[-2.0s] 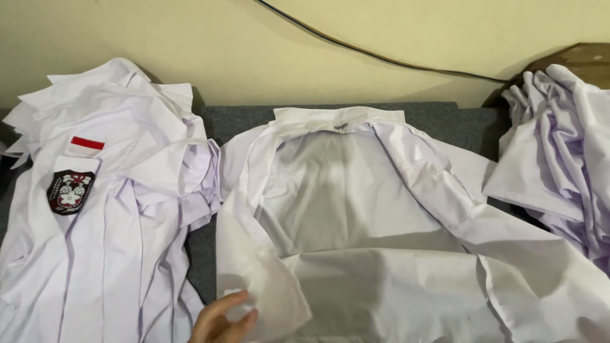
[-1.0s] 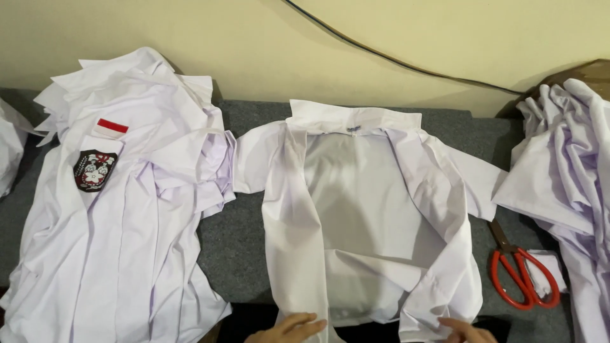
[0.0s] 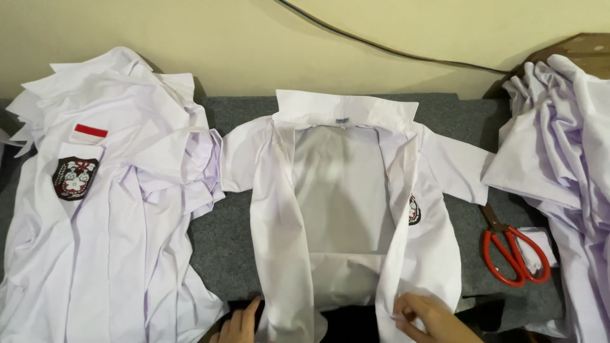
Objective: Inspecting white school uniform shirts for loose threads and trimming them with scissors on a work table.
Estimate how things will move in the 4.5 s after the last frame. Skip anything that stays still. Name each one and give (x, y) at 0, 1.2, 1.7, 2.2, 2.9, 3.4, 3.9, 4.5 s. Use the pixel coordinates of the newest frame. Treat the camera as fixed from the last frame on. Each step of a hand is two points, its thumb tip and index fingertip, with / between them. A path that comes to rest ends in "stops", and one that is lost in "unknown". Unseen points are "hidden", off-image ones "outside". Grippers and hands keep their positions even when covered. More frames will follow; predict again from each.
white short-sleeved uniform shirt: (348, 212) (352, 203) (349, 202) (349, 203) (337, 206) stops
red-handled scissors: (506, 242) (506, 242) (506, 242) (506, 242) (506, 242) (506, 242) (502, 236) (498, 150)
left hand: (284, 331)/(257, 297) (385, 117)/(396, 91) (354, 103)/(367, 93) (381, 145)/(364, 120) (354, 131)/(349, 126) stops
right hand: (395, 321)/(398, 315) (377, 268)/(397, 251) unknown

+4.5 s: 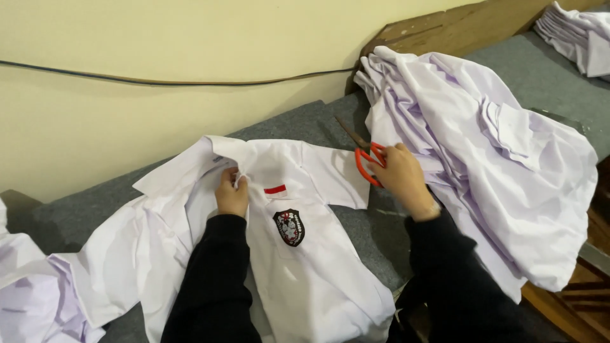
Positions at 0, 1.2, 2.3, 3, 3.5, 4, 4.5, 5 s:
white short-sleeved uniform shirt: (255, 255) (267, 257) (263, 263) (267, 269) (263, 270) (260, 271) (262, 278) (264, 284)
red-handled scissors: (365, 151) (339, 142) stops
left hand: (242, 178)/(235, 170) (246, 196)/(223, 180) outside outside unknown
right hand: (369, 167)/(383, 157) (326, 208)/(333, 189) (389, 310)/(384, 304) (394, 311)/(400, 294) (207, 278)/(207, 270) (181, 274)/(200, 273) (234, 249)/(238, 252) (250, 300)/(256, 281)

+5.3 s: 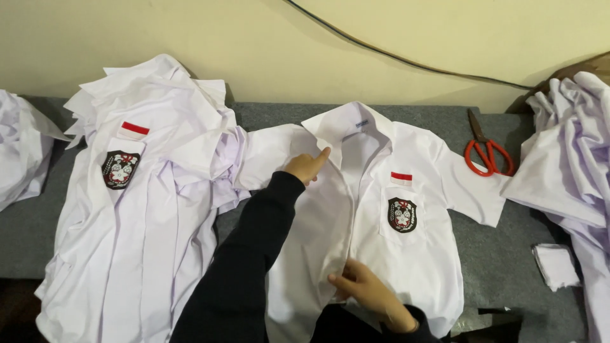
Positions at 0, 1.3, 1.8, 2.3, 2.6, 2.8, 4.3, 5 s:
white short-sleeved uniform shirt: (362, 221) (364, 224) (358, 218) (359, 215) (358, 210) stops
left hand: (329, 148)/(315, 178) (344, 153)/(341, 131) (346, 154)/(345, 132) (341, 136)/(340, 127) (350, 132)/(341, 117) (349, 127)/(340, 115) (347, 119)/(336, 105) (345, 115)/(344, 105)
right hand: (330, 277)/(330, 273) (386, 318)/(379, 295) (351, 153)/(366, 134) (358, 152)/(386, 123) (357, 139)/(380, 117) (383, 140)/(377, 118) (356, 139)/(354, 124) (373, 122)/(366, 125)

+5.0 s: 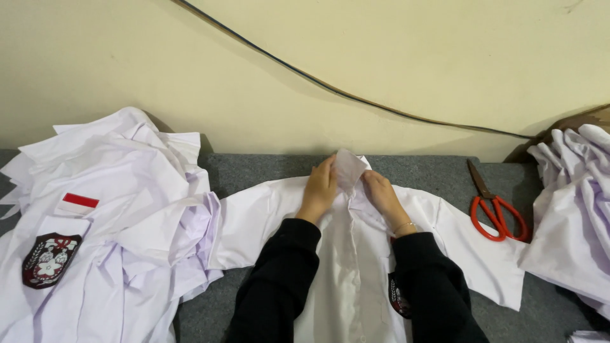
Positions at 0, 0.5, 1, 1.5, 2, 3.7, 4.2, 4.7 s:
white short-sleeved uniform shirt: (355, 272) (356, 266) (355, 265) (363, 272) (363, 291) (366, 299) (366, 304) (368, 310)
left hand: (335, 168)/(334, 156) (334, 175)/(331, 167) (334, 175)/(320, 170) (350, 189)/(347, 174) (351, 198)/(349, 181) unknown
right hand: (366, 174)/(359, 176) (330, 155)/(342, 159) (345, 151)/(347, 153) (397, 170)/(401, 161) (496, 258)/(535, 264) outside unknown

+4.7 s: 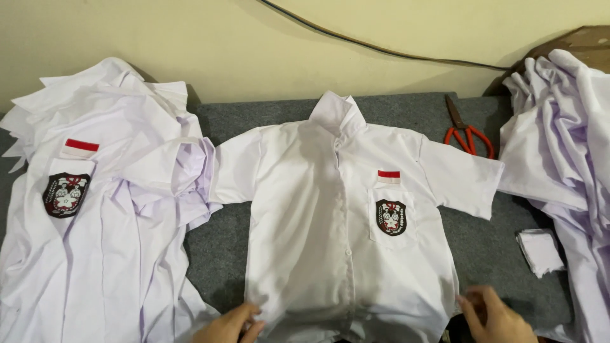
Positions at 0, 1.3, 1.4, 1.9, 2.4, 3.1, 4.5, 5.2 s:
left hand: (263, 325)/(259, 312) (386, 261)/(387, 216) (387, 262)/(387, 215) (386, 261)/(387, 216) (385, 257)/(388, 214) (387, 261)/(388, 214) (387, 260)/(385, 214) (383, 194)/(376, 167)
right hand: (458, 302)/(471, 296) (388, 260)/(384, 241) (387, 257)/(384, 245) (436, 238)/(436, 242) (383, 308)/(384, 259) (420, 259)/(444, 230) (389, 232)/(395, 195) (383, 180)/(381, 168)

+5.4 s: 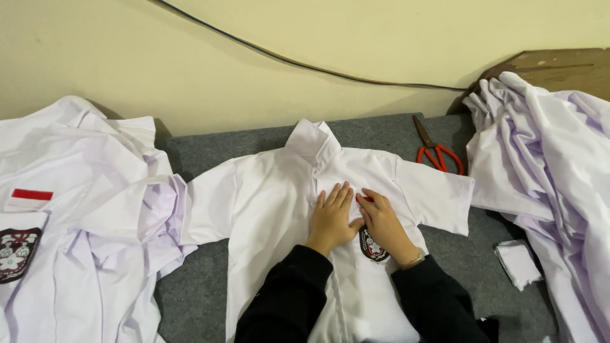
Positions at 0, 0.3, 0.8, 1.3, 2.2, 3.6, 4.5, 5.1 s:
red-handled scissors: (433, 150) (433, 150) (433, 150) (433, 150) (432, 143) (404, 231) (398, 228) (398, 229)
left hand: (363, 223)/(350, 191) (365, 222)/(351, 191) (365, 222)/(350, 191) (362, 205)/(358, 192) (359, 198)/(355, 199) stops
right hand: (362, 209)/(356, 195) (373, 205)/(365, 194) (371, 205)/(359, 197) (415, 177)/(418, 169) (434, 158)/(451, 155) (396, 243)/(417, 240) (393, 241)/(409, 228) (392, 241)/(406, 224)

